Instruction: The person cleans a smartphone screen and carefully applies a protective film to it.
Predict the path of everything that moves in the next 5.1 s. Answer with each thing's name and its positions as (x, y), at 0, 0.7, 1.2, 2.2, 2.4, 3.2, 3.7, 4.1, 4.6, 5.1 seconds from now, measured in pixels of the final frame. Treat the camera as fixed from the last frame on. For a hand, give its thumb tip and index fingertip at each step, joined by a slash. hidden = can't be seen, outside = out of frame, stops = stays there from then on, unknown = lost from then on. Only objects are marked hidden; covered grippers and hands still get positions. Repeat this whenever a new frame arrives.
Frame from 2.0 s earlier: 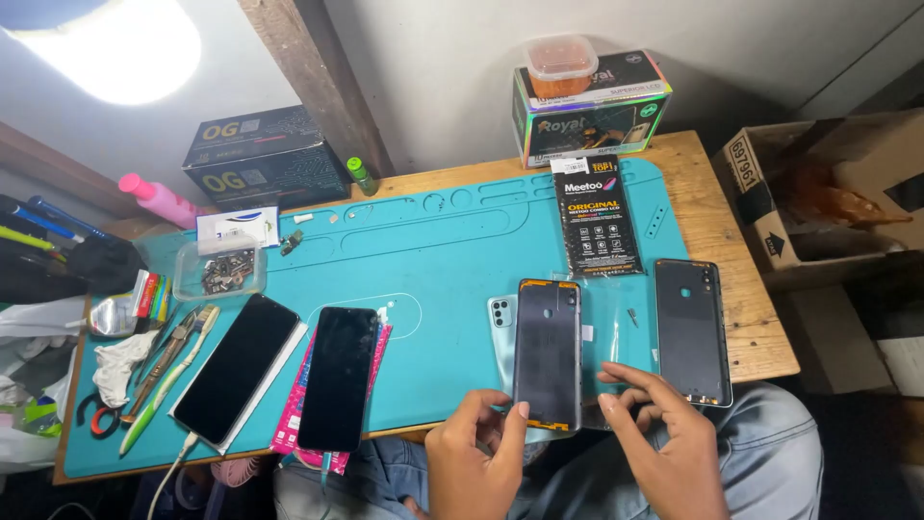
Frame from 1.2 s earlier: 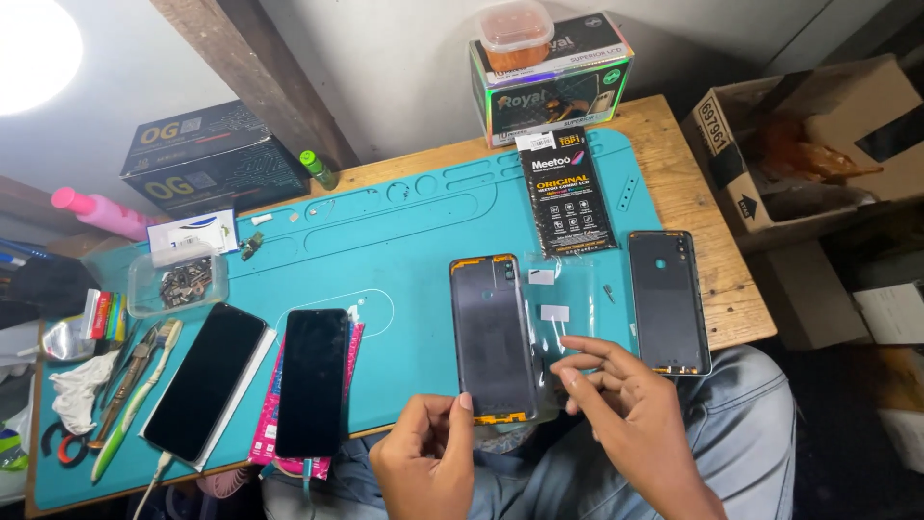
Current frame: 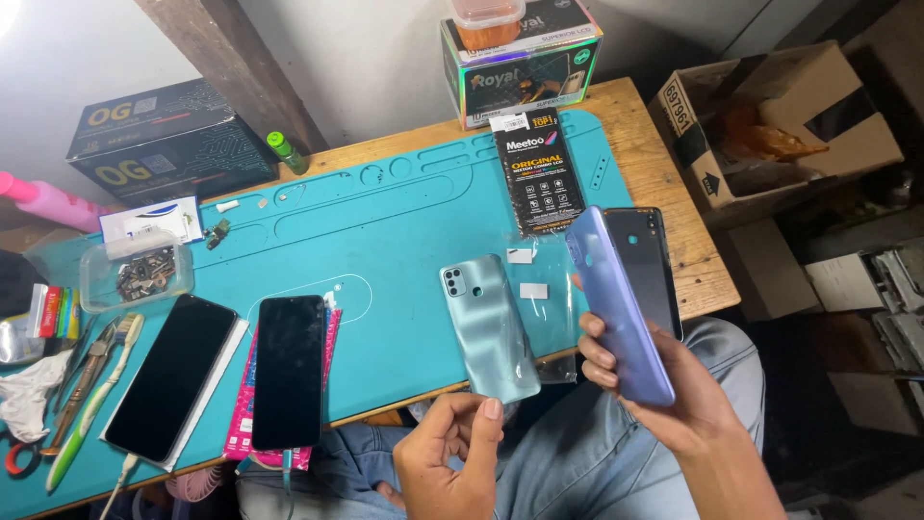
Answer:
purple phone back cover with orange tape inside: (621, 306) (497, 315) (570, 306) (660, 284) (668, 276) (632, 296) (503, 263) (483, 277) (444, 273) (444, 273)
light blue phone back cover: (489, 328) (457, 305) (490, 330) (457, 189) stops
clear plastic sleeve with white stickers: (543, 306) (543, 306) (543, 306) (543, 306) (543, 306) (455, 234) (380, 234) (397, 320) (432, 394) (444, 352)
tiny black button strip: hidden hidden hidden (530, 342) (530, 342) (438, 270) (393, 285) (439, 348) hidden hidden
left hand: (493, 400)/(499, 417) (478, 363)/(483, 369) (491, 387)/(489, 421) (449, 231)/(457, 257) (455, 252)/(448, 276) (408, 232)/(405, 261) (362, 242)/(370, 252) (404, 311)/(410, 321) (413, 330)/(404, 297) (419, 295)/(430, 307)
right hand: (620, 317)/(575, 287) (533, 326)/(545, 257) (608, 313)/(625, 251) (673, 309)/(700, 253) (683, 307)/(709, 251) (647, 319)/(668, 259) (551, 272)/(562, 215) (538, 265)/(553, 230) (483, 346)/(474, 309) (489, 303)/(479, 262)

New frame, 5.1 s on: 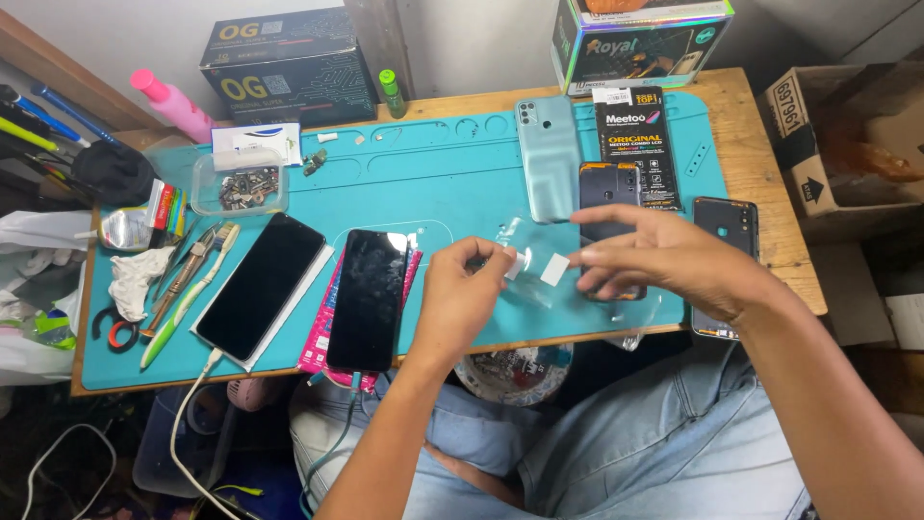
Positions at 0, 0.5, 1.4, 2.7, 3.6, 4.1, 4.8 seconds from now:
clear plastic sleeve with white stickers: (577, 282) (584, 253) (605, 235) (599, 246) (592, 241) (576, 238) (587, 238)
left hand: (508, 248)/(515, 261) (533, 257)/(545, 258) (622, 337)/(593, 257) (660, 341)/(611, 210) (627, 325)/(592, 231) (636, 331)/(573, 200) (618, 338)/(570, 225)
right hand: (587, 261)/(572, 225) (577, 259)/(585, 209) (706, 175)/(589, 178) (613, 178)/(572, 177) (623, 164)/(590, 136) (600, 182)/(583, 142) (603, 202)/(600, 147)

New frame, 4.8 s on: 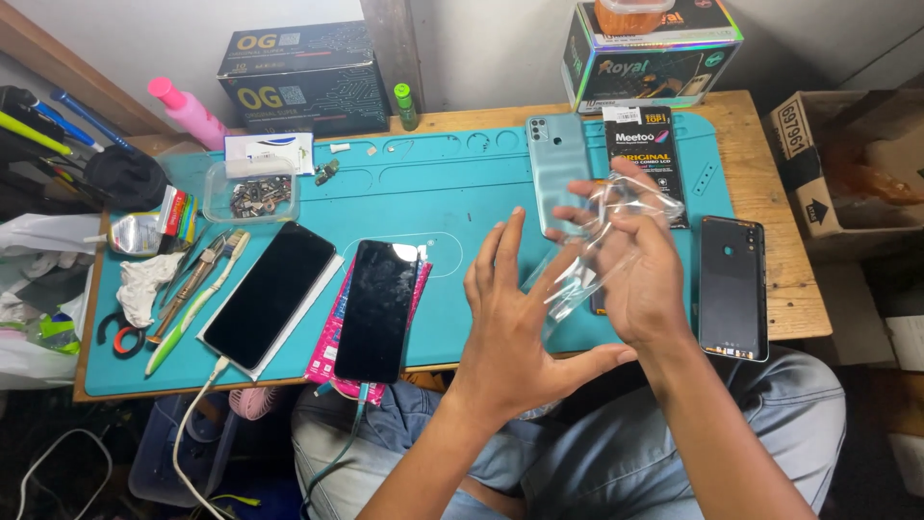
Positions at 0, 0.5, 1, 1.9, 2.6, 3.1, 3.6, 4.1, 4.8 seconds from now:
clear plastic sleeve with white stickers: (599, 253) (647, 262) (695, 267) (616, 329) hidden hidden (530, 314) (514, 342) (562, 305)
tiny black button strip: hidden hidden (526, 277) (420, 295) (38, 474) hidden hidden hidden hidden
left hand: (630, 353)/(584, 241) (511, 312)/(515, 293) (507, 282)/(510, 272) (419, 301)/(426, 277) (44, 495)/(39, 483) outside outside (484, 368)/(493, 353) (559, 325)/(550, 317)
right hand: (614, 218)/(612, 164) (660, 261)/(717, 200) (736, 258)/(790, 211) (643, 316)/(674, 266) unknown

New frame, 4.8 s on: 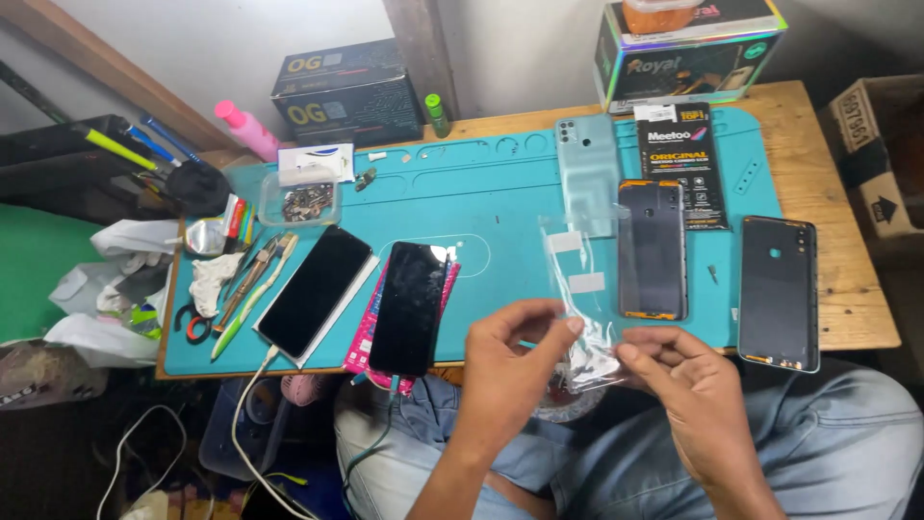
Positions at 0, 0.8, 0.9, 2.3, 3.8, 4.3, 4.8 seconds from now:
clear plastic sleeve with white stickers: (585, 300) (569, 274) (566, 275) (567, 288) (890, 282) (661, 327) (566, 417)
tiny black button strip: hidden hidden hidden (471, 268) (710, 262) hidden hidden
left hand: (577, 318)/(571, 311) (542, 320)/(547, 328) (543, 321)/(545, 330) (490, 281)/(482, 260) (705, 264)/(712, 251) (644, 335)/(638, 333) (525, 454)/(524, 450)
right hand: (625, 352)/(626, 339) (600, 348)/(600, 339) (601, 350)/(599, 336) (580, 319)/(572, 298) (866, 316)/(869, 304) (694, 339)/(671, 324) (581, 426)/(579, 429)

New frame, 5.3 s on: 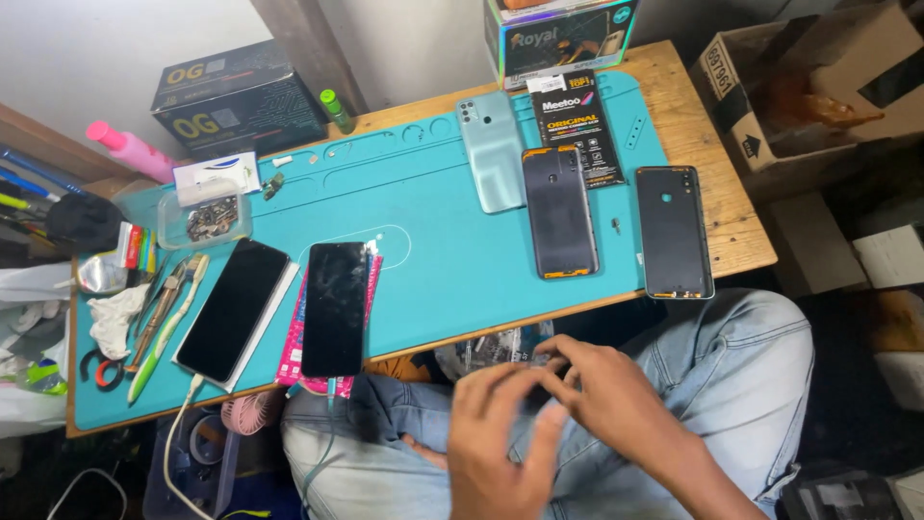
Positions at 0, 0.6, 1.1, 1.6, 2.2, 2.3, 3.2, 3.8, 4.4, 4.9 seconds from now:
green phone back cover with black inside: (674, 231) (675, 230) (651, 225) (501, 258) (505, 236) (508, 235) stops
metal tweezers: (152, 300) (152, 300) hidden hidden hidden hidden hidden hidden (24, 296) (47, 331)
left hand: (555, 403)/(540, 371) (538, 338)/(535, 315) (489, 370)/(482, 353) (136, 337)/(142, 325) (157, 303)/(161, 288) (147, 304)/(151, 287) (143, 297)/(166, 283) (167, 269)/(180, 292) outside/(16, 258) (84, 327)/(86, 331)
right hand: (536, 375)/(535, 359) (662, 250)/(695, 196) (666, 259)/(644, 188) (480, 240)/(465, 227) (491, 238)/(505, 207) (496, 238)/(506, 208) (497, 242)/(513, 210) (499, 240)/(512, 210) (502, 240)/(517, 207) (505, 240)/(520, 210)

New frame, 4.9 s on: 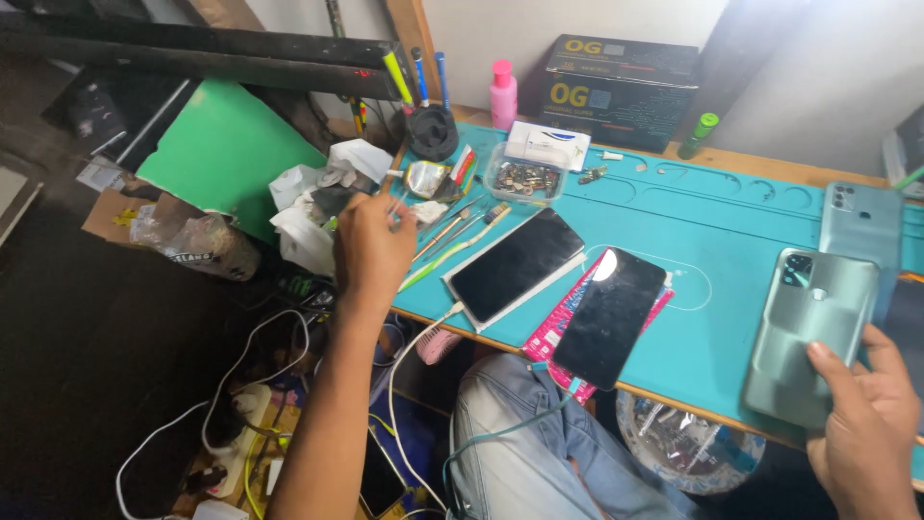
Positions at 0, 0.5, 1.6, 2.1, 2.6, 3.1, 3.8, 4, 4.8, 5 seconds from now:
green phone back cover with black inside: (810, 338) (847, 402) (881, 433) (880, 433) (896, 416) outside outside outside (883, 429) (881, 442)
crumpled white tissue: (427, 212) (720, 357) (860, 397) (851, 394) (810, 398) (770, 412) (785, 411) (789, 412) (825, 414) (823, 404)
metal tweezers: (396, 211) hidden (885, 412) (875, 407) (797, 394) (743, 388) hidden hidden hidden hidden
left hand: (406, 218)/(406, 223) (750, 342)/(741, 355) (895, 392)/(911, 392) (894, 392)/(900, 386) (867, 385)/(865, 390) (813, 395)/(806, 403) (852, 409)/(851, 412) (852, 407)/(856, 409) (898, 407)/(898, 407) (886, 392)/(886, 392)
right hand: (818, 345)/(851, 323) (858, 399)/(885, 355) (910, 404)/(894, 336) (905, 395)/(877, 347) (910, 409)/outside outside outside outside (896, 400)/(923, 367) (881, 403)/(894, 359)

